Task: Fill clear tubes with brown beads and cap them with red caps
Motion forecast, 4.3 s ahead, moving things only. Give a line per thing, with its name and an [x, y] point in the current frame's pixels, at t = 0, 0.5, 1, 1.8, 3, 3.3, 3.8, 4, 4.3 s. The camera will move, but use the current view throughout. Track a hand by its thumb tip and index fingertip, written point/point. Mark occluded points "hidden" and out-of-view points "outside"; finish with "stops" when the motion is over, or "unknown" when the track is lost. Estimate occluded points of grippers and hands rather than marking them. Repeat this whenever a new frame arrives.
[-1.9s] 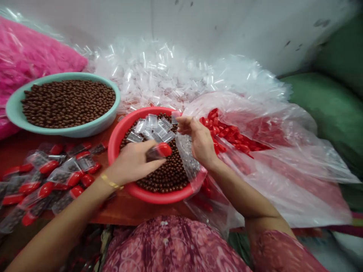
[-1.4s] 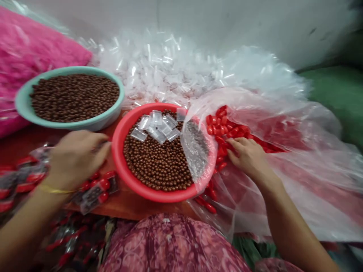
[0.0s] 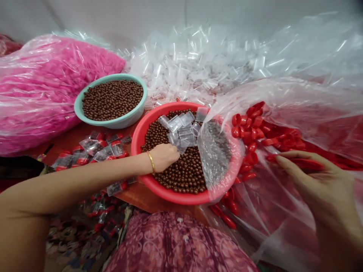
clear plastic tube: [177, 132] [191, 143] [183, 141] [178, 151] [98, 144] hidden hidden hidden hidden
red cap: [256, 148] [240, 149] [191, 135] [181, 147] [102, 141] hidden hidden hidden hidden
clear plastic tube: hidden hidden hidden hidden [174, 150] [175, 149] [171, 139] [177, 144] [191, 155]
red cap: hidden hidden hidden hidden hidden [256, 152] [271, 156] [287, 156] [279, 157]
left hand: [171, 158]/[172, 160] [192, 153]/[197, 143] [186, 150]/[194, 138] [178, 150]/[179, 151] [109, 143]/[103, 142] [175, 152]/[161, 156] [168, 143]/[167, 144] [165, 152]/[165, 156] [187, 162]/[192, 158]

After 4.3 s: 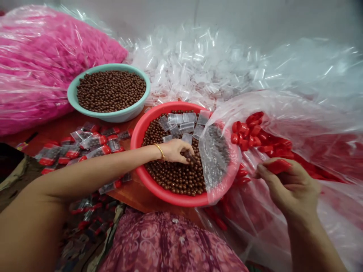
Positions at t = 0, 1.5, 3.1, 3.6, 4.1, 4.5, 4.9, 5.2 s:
clear plastic tube: [189, 156] [187, 142] [83, 161] hidden hidden hidden hidden hidden
red cap: [277, 165] [189, 135] [77, 156] hidden hidden hidden hidden hidden
clear plastic tube: hidden hidden [166, 147] [166, 147] [166, 147] [167, 146] [175, 146] [181, 144]
left hand: [186, 163]/[191, 160] [188, 151]/[191, 141] [88, 163]/[89, 161] [66, 170]/[61, 174] unknown
right hand: [255, 165]/[261, 167] [197, 144]/[185, 128] unknown

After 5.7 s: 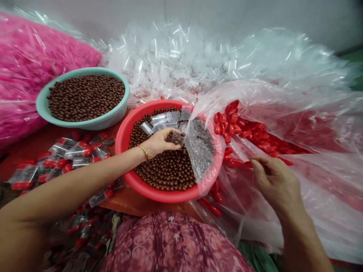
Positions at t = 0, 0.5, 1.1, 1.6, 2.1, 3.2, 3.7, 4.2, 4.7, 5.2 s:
clear plastic tube: [177, 138] [173, 141] [175, 143] [173, 144] [180, 150] hidden [91, 153] stops
red cap: [248, 164] [245, 154] [188, 135] [183, 139] [188, 148] hidden [103, 151] stops
clear plastic tube: hidden hidden hidden hidden hidden [161, 157] [164, 157] [166, 147] [179, 143] [172, 145]
red cap: hidden hidden hidden hidden hidden hidden [234, 156] [236, 156] [261, 163] [213, 146]
left hand: [181, 148]/[182, 137] [180, 150]/[177, 143] [179, 154]/[182, 143] [179, 153]/[181, 145] [178, 157]/[177, 153] [100, 146]/[94, 141] [160, 154]/[163, 155] [166, 152]/[161, 149] [179, 151]/[182, 147] [177, 156]/[180, 147]
right hand: [249, 162]/[245, 160] [251, 164]/[243, 158] [186, 138]/[180, 142] [179, 144]/[169, 135] [176, 135]/[169, 132] [226, 156]/[220, 149] [235, 164]/[237, 160] [239, 163]/[240, 159] [262, 159]/[258, 160] [214, 139]/[206, 147]

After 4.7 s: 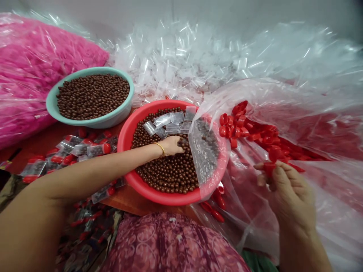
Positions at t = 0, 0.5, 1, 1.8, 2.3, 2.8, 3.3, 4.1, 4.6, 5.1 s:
clear plastic tube: [183, 144] [174, 146] [173, 146] [171, 137] [163, 137] hidden hidden hidden hidden hidden
red cap: [270, 168] [217, 149] [175, 131] [179, 131] [169, 130] hidden hidden hidden hidden hidden
clear plastic tube: hidden hidden hidden hidden hidden [151, 128] [154, 129] [159, 113] [168, 128] [181, 148]
red cap: hidden hidden hidden hidden hidden hidden [240, 148] [239, 147] [242, 142] [216, 135]
left hand: [182, 151]/[185, 147] [179, 157]/[182, 149] [179, 153]/[179, 151] [177, 141]/[176, 146] [172, 138]/[175, 132] unknown
right hand: [271, 165]/[267, 165] [218, 142]/[210, 150] [180, 140]/[173, 133] [168, 153]/[174, 123] [160, 151]/[170, 120] [231, 141]/[236, 147] [231, 148]/[234, 145] [233, 148]/[235, 144] [239, 146]/[242, 140] [210, 146]/[214, 140]

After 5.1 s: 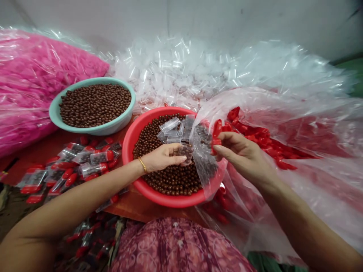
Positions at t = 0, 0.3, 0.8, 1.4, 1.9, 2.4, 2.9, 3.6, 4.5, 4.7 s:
clear plastic tube: [184, 152] [184, 150] [182, 148] [181, 145] [182, 147] [181, 146] [177, 141] [172, 143] [174, 142] [169, 142]
red cap: [217, 138] [182, 136] [183, 137] [192, 133] [186, 135] [186, 133] [174, 132] [169, 135] [179, 138] [172, 137]
left hand: [190, 161]/[193, 153] [184, 158]/[186, 157] [184, 154]/[180, 157] [186, 146]/[184, 152] [185, 153]/[184, 153] [183, 150]/[181, 153] [179, 145]/[182, 146] [181, 143]/[178, 149] [180, 144]/[180, 135] [177, 142]/[179, 130]
right hand: [212, 148]/[215, 143] [185, 145]/[184, 145] [184, 146]/[184, 150] [192, 133]/[191, 140] [188, 138]/[189, 139] [189, 140]/[187, 135] [190, 146]/[178, 135] [177, 154]/[173, 135] [168, 152]/[177, 142] [161, 156]/[170, 142]

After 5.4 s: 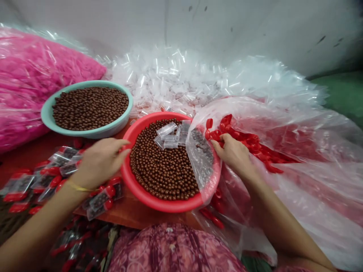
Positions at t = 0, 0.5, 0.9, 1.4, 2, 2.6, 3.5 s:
clear plastic tube: [159, 141] [158, 143] [152, 151] [161, 150] [175, 149] [173, 152] [172, 151]
red cap: [216, 136] [224, 148] [226, 150] [226, 151] [202, 141] [178, 138] [177, 145]
left hand: [128, 150]/[128, 145] [157, 138]/[154, 134] [147, 153]/[153, 148] [168, 165]/[167, 168] [183, 156]/[181, 151] [178, 163]/[180, 158] [179, 158]/[179, 150]
right hand: [212, 141]/[218, 143] [221, 152]/[220, 149] [222, 155]/[221, 148] [222, 156]/[221, 149] [200, 147]/[193, 146] [176, 147]/[171, 139] [184, 153]/[173, 140]

